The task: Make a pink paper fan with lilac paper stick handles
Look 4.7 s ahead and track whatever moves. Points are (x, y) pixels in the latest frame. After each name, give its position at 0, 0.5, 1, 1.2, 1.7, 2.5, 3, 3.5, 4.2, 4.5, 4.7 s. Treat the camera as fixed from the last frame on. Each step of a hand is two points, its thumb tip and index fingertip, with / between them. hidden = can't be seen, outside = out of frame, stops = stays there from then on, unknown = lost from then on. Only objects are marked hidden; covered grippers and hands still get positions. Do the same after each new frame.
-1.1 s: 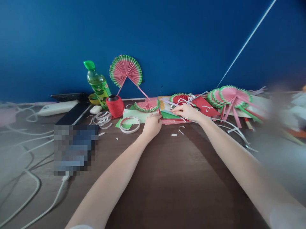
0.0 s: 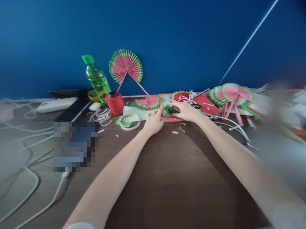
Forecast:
left hand: (160, 120)/(165, 103) (160, 120)/(165, 104) (161, 119)/(164, 110) (163, 119)/(167, 109) (161, 115)/(165, 115) (159, 117)/(164, 111) (160, 118)/(164, 115) (159, 117)/(164, 114) (161, 105)/(165, 103) (167, 108)/(169, 104) (169, 105)/(172, 106)
right hand: (172, 114)/(169, 110) (174, 114)/(169, 110) (175, 110)/(170, 108) (174, 111)/(170, 108) (170, 115)/(166, 113) (171, 114)/(166, 111) (169, 113)/(165, 113) (168, 108)/(171, 112) (170, 106)/(169, 108) (172, 106)/(168, 106) (183, 110)/(168, 105)

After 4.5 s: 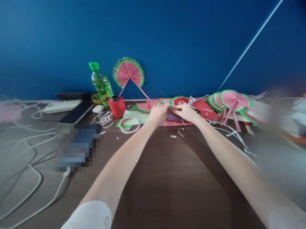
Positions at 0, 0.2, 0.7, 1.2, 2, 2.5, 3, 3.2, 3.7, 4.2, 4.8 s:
lilac paper sheet: (173, 117) (173, 117) (177, 110) (182, 113) (150, 156) (152, 160) (163, 164) (159, 155) (158, 151) (163, 152) (158, 147)
pack of coloured paper with yellow cover: (171, 104) (173, 105) (176, 102) (180, 105) (170, 111) stops
curled white paper scrap: (180, 132) (180, 132) (180, 132) (180, 132) (180, 132) (193, 130) (194, 130) stops
left hand: (166, 112)/(169, 109) (169, 109)/(171, 111) (162, 100)/(166, 103) (172, 103)/(175, 107) (116, 173)/(125, 176) (122, 185)/(128, 188) (133, 183)/(135, 190) (145, 183)/(140, 186) (150, 176)/(145, 179) (155, 174)/(149, 178) (150, 169)/(143, 172)
right hand: (171, 111)/(168, 111) (182, 115)/(168, 110) (184, 108)/(174, 107) (185, 110)/(175, 113) (174, 118)/(168, 120) (190, 129)/(187, 129) (195, 130)/(191, 128) (180, 153)/(177, 153) (173, 177)/(177, 173) (177, 173)/(180, 171) (172, 168)/(176, 168)

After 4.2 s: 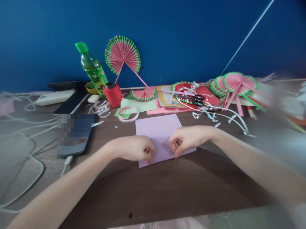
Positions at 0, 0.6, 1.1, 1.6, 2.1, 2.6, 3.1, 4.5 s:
lilac paper sheet: (162, 138) (157, 133) (158, 134) stops
left hand: (153, 159)/(148, 163) (149, 155)/(142, 158) (149, 156)/(142, 157) (148, 156)/(142, 158) (146, 156)/(143, 159) (140, 160)/(135, 160) (135, 162)/(128, 157) (154, 159)/(153, 161)
right hand: (176, 158)/(179, 156) (171, 153)/(175, 152) (172, 155)/(177, 153) (173, 157)/(178, 154) (173, 156)/(177, 151) (173, 156)/(177, 152) (173, 156)/(178, 152) (180, 155)/(178, 152)

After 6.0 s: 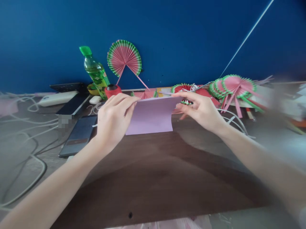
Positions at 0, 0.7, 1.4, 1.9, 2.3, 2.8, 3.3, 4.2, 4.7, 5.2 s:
left hand: (135, 104)/(141, 101) (145, 127)/(144, 130) (148, 137)/(153, 128) (151, 139)/(153, 130) (147, 132)/(145, 135) (146, 129)/(146, 131) (146, 125)/(146, 128) (146, 130)/(150, 130) (144, 131)/(146, 132) (144, 126)/(145, 129)
right hand: (177, 105)/(172, 97) (173, 126)/(169, 124) (164, 134)/(157, 129) (165, 137)/(155, 133) (174, 127)/(173, 131) (167, 128)/(168, 129) (167, 124)/(168, 126) (168, 125)/(158, 128) (172, 127)/(165, 129) (169, 126)/(169, 128)

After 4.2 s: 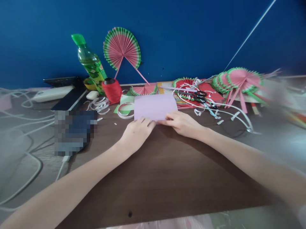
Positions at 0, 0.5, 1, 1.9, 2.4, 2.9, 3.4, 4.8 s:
left hand: (146, 127)/(150, 127) (144, 127)/(146, 128) (144, 122)/(145, 125) (145, 123)/(145, 127) (145, 121)/(145, 124) (142, 124)/(148, 125) (144, 126)/(154, 122) (143, 120)/(143, 123)
right hand: (169, 122)/(158, 124) (173, 123)/(165, 125) (170, 122)/(169, 124) (170, 120)/(169, 123) (170, 120)/(170, 123) (168, 120)/(169, 121) (172, 123)/(160, 122) (170, 120)/(174, 122)

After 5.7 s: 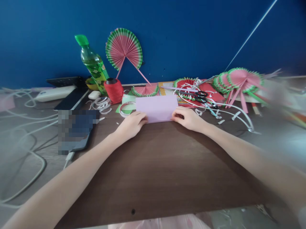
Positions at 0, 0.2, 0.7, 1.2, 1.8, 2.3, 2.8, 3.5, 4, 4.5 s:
lilac paper sheet: (157, 109) (157, 109) (158, 109) (158, 111) (158, 112) (158, 112) (159, 112) stops
right hand: (172, 119)/(175, 121) (171, 118)/(175, 119) (171, 120)/(175, 121) (170, 120)/(175, 120) (169, 119)/(175, 122) (169, 120)/(174, 121) (169, 119)/(173, 121) (170, 117)/(170, 121) stops

